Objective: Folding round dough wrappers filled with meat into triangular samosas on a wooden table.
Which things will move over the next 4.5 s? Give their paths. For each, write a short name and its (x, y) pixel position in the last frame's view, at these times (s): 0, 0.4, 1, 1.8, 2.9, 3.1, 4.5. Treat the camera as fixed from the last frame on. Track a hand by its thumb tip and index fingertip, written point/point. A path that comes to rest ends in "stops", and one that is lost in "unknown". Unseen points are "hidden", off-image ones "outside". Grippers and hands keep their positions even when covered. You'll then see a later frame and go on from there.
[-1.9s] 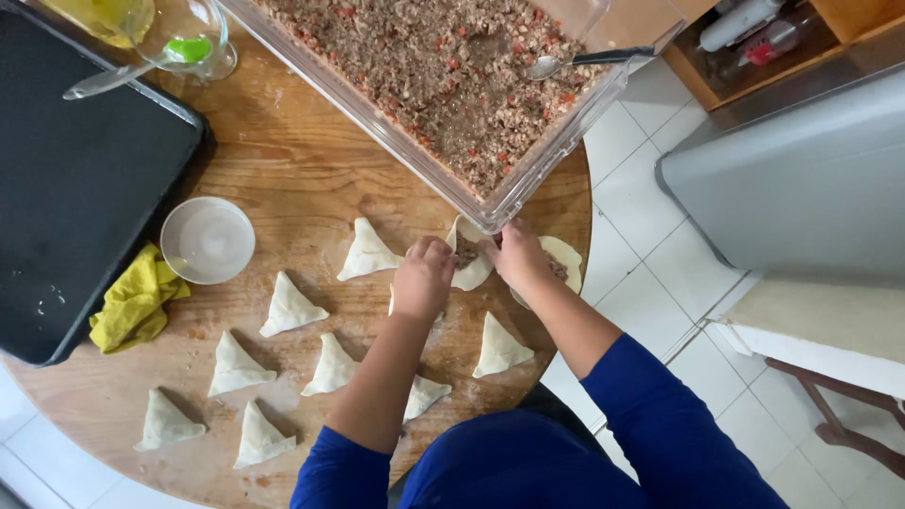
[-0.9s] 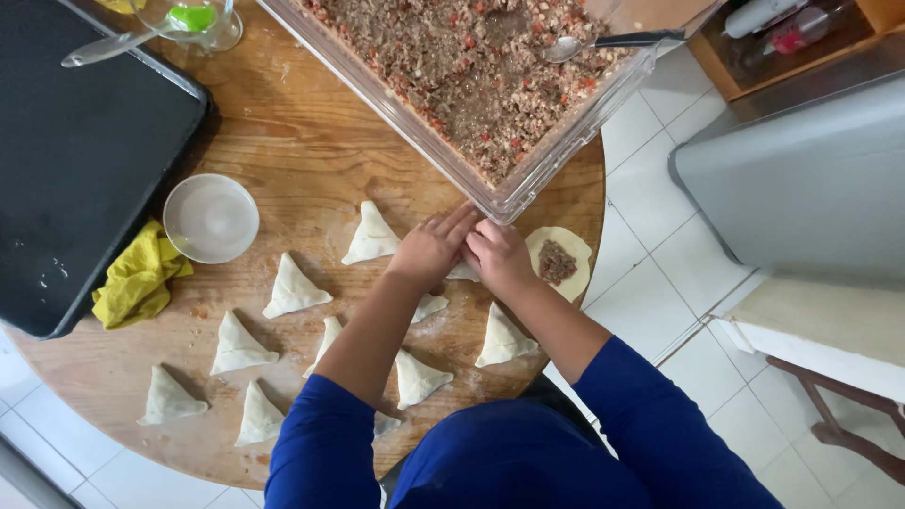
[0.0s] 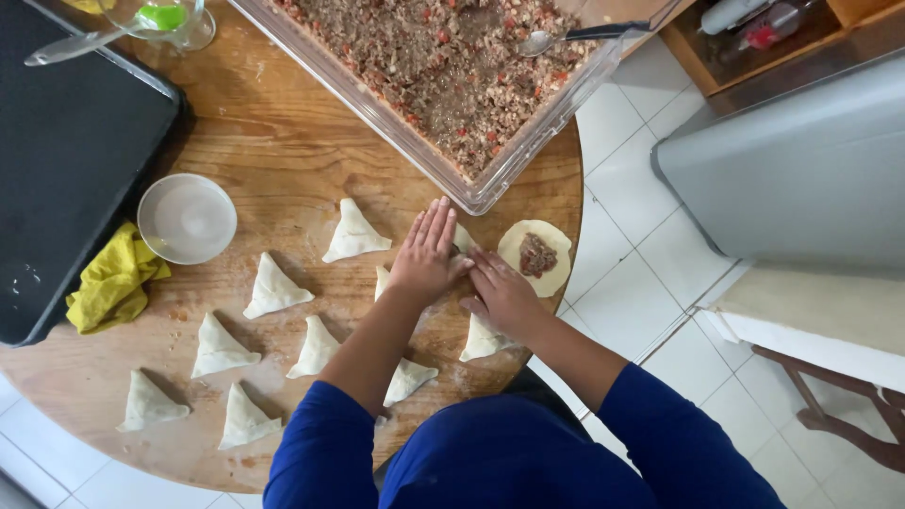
meat-filled dough wrapper: (462, 246) (440, 246) stops
left hand: (473, 261)/(451, 209) (467, 301)/(427, 254) (303, 366)/(271, 335) (277, 383)/(251, 352) (396, 314)/(380, 283) (420, 291)/(422, 271) (436, 295)/(432, 286)
right hand: (464, 301)/(470, 261) (467, 298)/(472, 264) (288, 276)/(267, 231) (249, 298)/(233, 245) (442, 305)/(456, 262) (449, 285)/(457, 256) (457, 292)/(458, 280)

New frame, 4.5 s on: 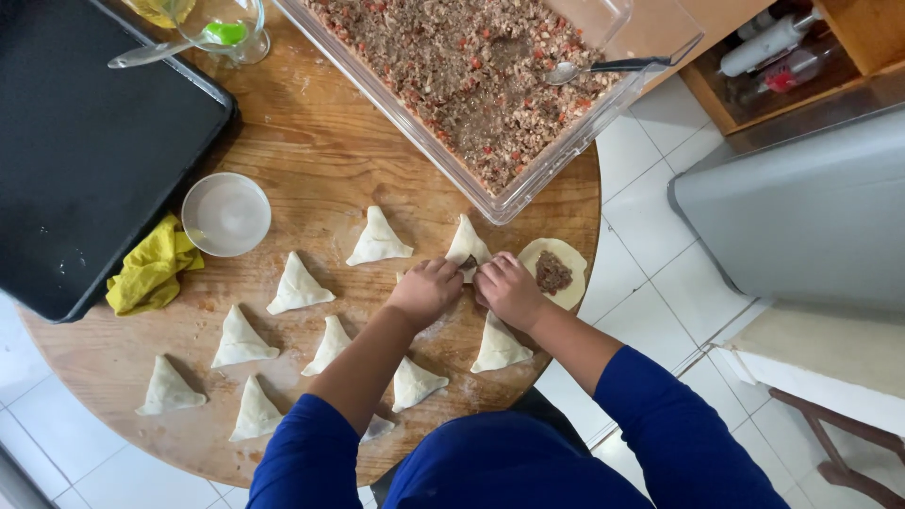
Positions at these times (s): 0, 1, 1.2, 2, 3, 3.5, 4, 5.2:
left hand: (457, 292)/(455, 284) (435, 262)/(433, 247) (471, 258)/(474, 226) (472, 237)/(471, 215) (193, 404)/(225, 360) (238, 358)/(270, 323) (446, 285)/(452, 265) (516, 266)/(503, 261)
right hand: (478, 291)/(479, 279) (466, 259)/(486, 259) (472, 253)/(481, 247) (489, 286)/(486, 255) (263, 247)/(263, 201) (279, 254)/(255, 197) (529, 278)/(537, 226) (559, 259)/(566, 241)

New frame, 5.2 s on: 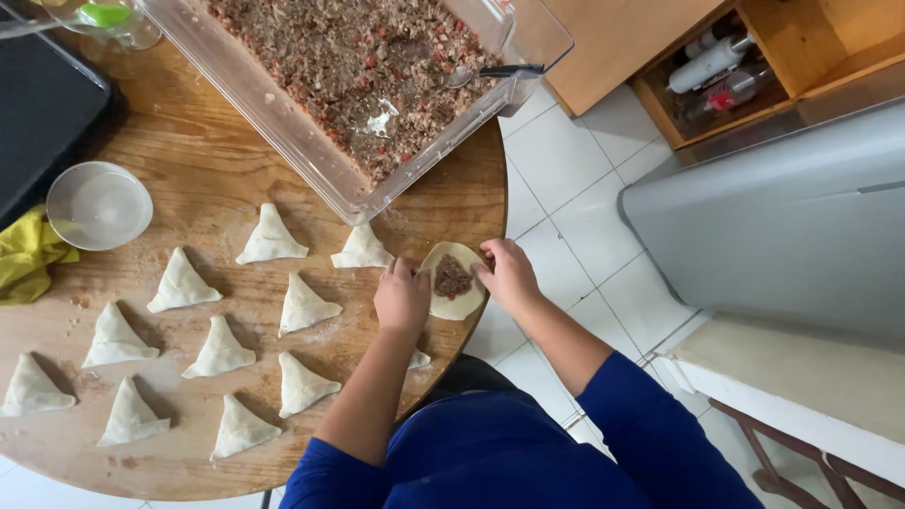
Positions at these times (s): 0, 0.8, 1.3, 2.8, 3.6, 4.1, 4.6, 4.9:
left hand: (428, 271)/(417, 266) (433, 299)/(453, 266) (453, 287)/(456, 251) (307, 321)/(305, 280) (45, 415)/(74, 360) (94, 375)/(119, 325) (292, 329)/(299, 284) (365, 326)/(361, 284)
right hand: (474, 267)/(483, 249) (470, 261)/(472, 254) (454, 315)/(454, 284) (443, 344)/(440, 305) (168, 236)/(191, 191) (146, 246)/(139, 182) (434, 341)/(442, 293) (460, 332)/(475, 284)

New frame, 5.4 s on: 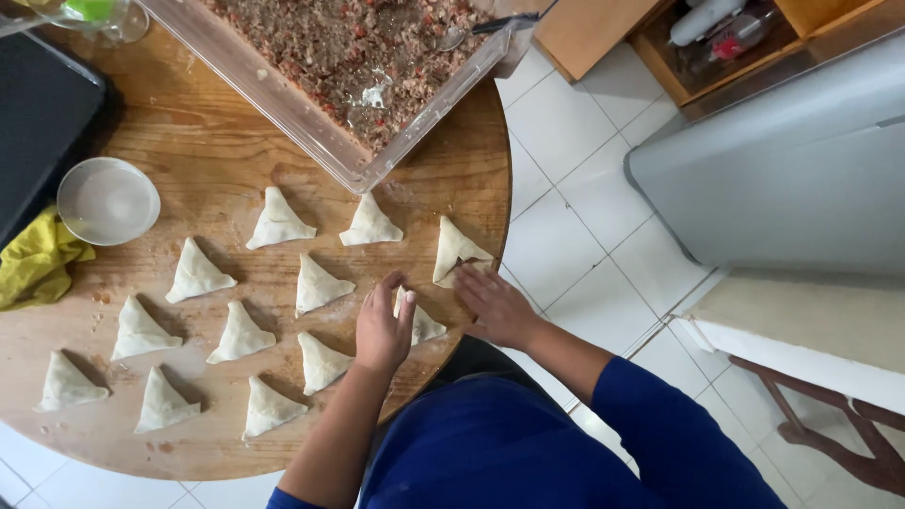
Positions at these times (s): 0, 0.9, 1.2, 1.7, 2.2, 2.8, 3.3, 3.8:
meat-filled dough wrapper: (458, 254) (454, 264) (451, 265) (445, 267) (438, 268) hidden hidden (455, 264)
left hand: (413, 296)/(400, 273) (450, 308)/(448, 301) (449, 309)/(446, 303) (454, 307)/(445, 303) (434, 290)/(418, 283) (462, 275)/(456, 250) (470, 263)/(458, 235) (431, 246)/(432, 223)
right hand: (463, 331)/(456, 282) (469, 303)/(467, 293) (472, 301)/(467, 295) (457, 314)/(455, 289) (446, 284)/(450, 274) (471, 278)/(479, 273) (480, 266)/(492, 260) (489, 287)/(481, 267)

